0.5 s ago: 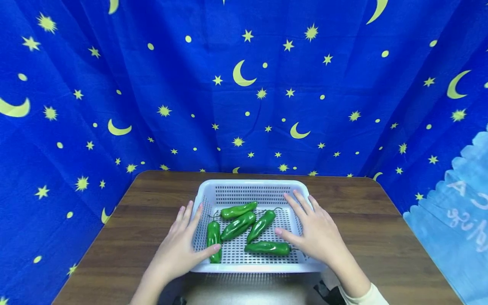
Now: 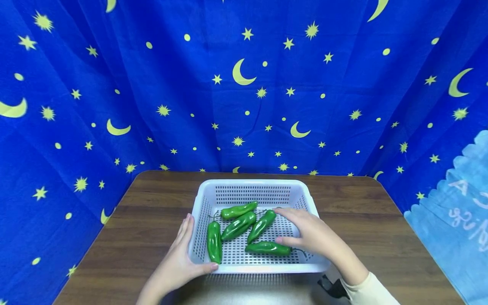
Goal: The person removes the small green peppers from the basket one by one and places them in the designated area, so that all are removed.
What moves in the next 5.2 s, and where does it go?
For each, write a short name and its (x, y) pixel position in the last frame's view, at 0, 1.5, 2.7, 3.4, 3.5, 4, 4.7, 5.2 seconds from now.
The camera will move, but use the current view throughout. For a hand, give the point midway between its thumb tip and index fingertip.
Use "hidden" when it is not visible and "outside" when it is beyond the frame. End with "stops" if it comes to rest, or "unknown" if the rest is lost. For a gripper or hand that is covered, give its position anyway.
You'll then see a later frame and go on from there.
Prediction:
green pepper: (268, 248) (266, 249) (288, 225) (335, 216) (342, 217) (356, 224) (351, 232) (349, 232)
right hand: (272, 225) (267, 251) (287, 227) (336, 220) (342, 220) (355, 226) (350, 235) (351, 228)

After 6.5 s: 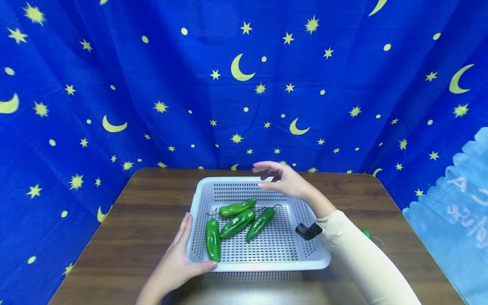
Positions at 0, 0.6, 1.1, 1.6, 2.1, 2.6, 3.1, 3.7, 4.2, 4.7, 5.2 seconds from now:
light green pepper: (237, 208) (237, 208) (237, 208) (237, 208) (235, 209) (236, 210) (236, 200) (252, 182) (286, 172) (318, 172) (339, 186)
right hand: (255, 177) (234, 188) (232, 198) (234, 206) (234, 211) (234, 213) (235, 203) (249, 184) (283, 174) (314, 173) (335, 187)

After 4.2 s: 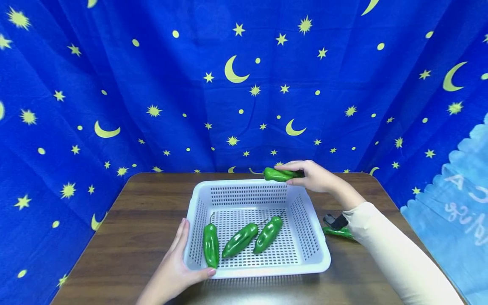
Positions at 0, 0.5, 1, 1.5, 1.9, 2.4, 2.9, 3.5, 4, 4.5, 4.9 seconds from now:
light green pepper: (282, 175) (315, 174) (336, 188) (339, 203) (339, 210) (339, 213) stops
right hand: (279, 176) (311, 174) (332, 188) (336, 203) (336, 210) (335, 214) (336, 210) (316, 178) (269, 171) (242, 185) (233, 212)

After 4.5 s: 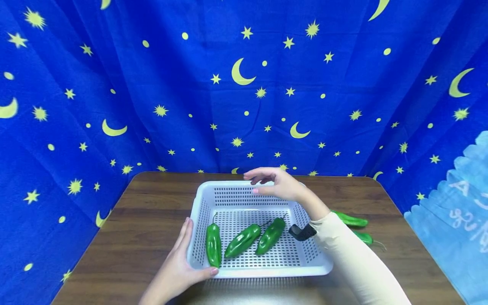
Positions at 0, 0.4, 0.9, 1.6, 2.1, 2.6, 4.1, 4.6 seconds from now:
dark green pepper: (243, 241) (243, 241) (243, 241) (241, 242) (242, 242) (245, 214) (293, 183) (320, 183)
right hand: (247, 186) (237, 212) (236, 233) (238, 243) (239, 243) (242, 218) (288, 186) (312, 185)

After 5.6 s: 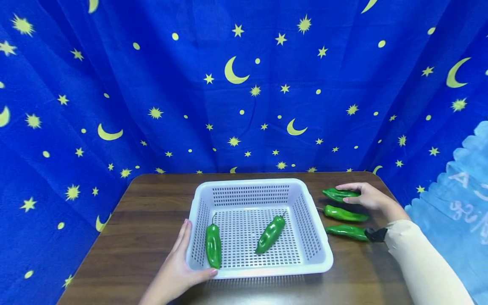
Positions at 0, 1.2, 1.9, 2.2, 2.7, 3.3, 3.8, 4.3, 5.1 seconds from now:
green pepper: (271, 234) (271, 234) (271, 234) (271, 234) (271, 234) (268, 235) (271, 237) (272, 214) (307, 195)
right hand: (337, 195) (329, 187) (278, 193) (276, 204) (273, 222) (268, 236) (268, 237) (268, 218) (303, 199)

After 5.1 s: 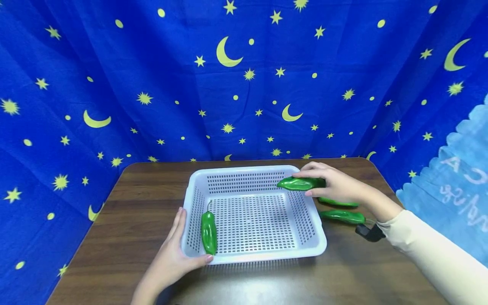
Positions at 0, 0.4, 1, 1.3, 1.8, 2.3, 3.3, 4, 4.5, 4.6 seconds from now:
green pepper: (301, 183) (331, 187) (345, 217) (345, 227) (345, 236) (345, 238) (338, 244) (338, 244) hidden hidden
right hand: (297, 187) (326, 189) (343, 219) (341, 229) (338, 238) (338, 240) (299, 183) (234, 185) (214, 214) (211, 217)

